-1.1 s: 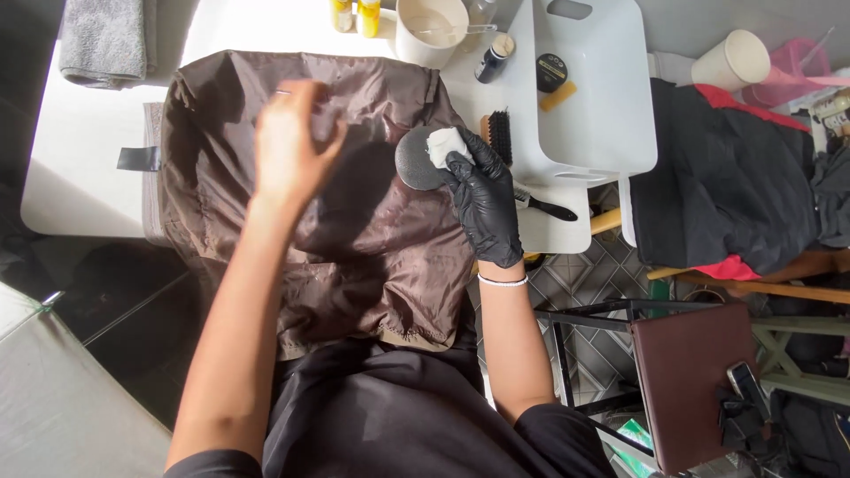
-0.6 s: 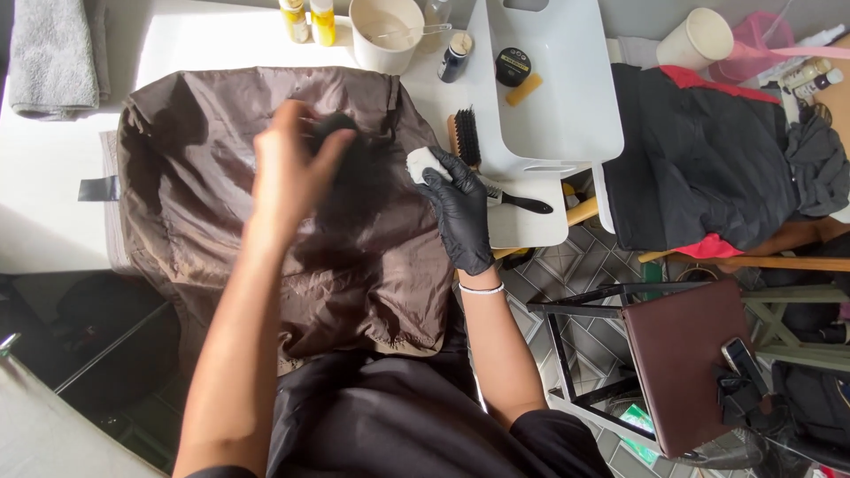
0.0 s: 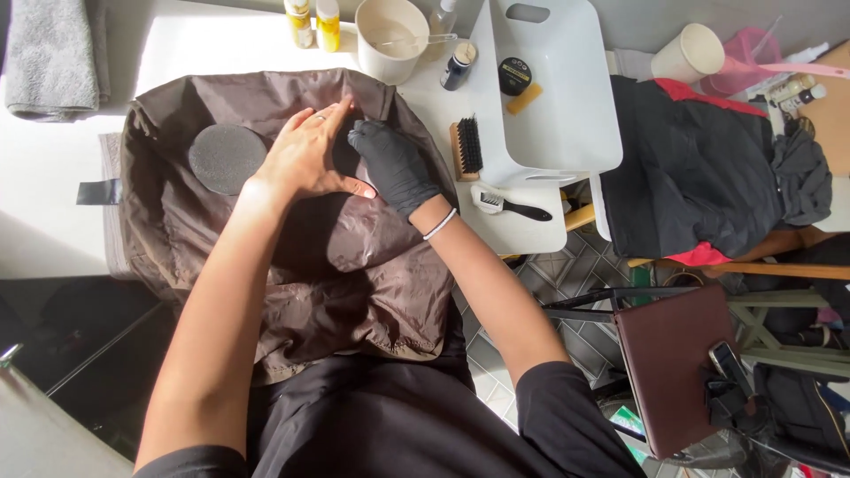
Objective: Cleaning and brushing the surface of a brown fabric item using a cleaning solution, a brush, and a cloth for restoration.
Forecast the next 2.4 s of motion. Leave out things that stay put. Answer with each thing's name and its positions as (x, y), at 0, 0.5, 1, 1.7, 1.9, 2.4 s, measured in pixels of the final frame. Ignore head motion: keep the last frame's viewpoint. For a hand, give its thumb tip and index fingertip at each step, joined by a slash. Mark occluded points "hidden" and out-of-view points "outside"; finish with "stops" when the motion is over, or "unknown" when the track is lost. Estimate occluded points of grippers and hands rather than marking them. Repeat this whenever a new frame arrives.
small white cloth: (359, 129) (375, 195) (387, 142) (389, 227) (385, 162) (339, 199)
left hand: (366, 200)/(353, 105) (366, 208)/(356, 105) (354, 108)/(353, 111) (343, 95)/(367, 106) (304, 73)/(349, 86) (327, 101)/(348, 107)
right hand: (355, 144)/(349, 122) (384, 213)/(366, 198) (392, 151)/(371, 134) (416, 229)/(382, 221) (399, 167)/(375, 156) (356, 204)/(346, 211)

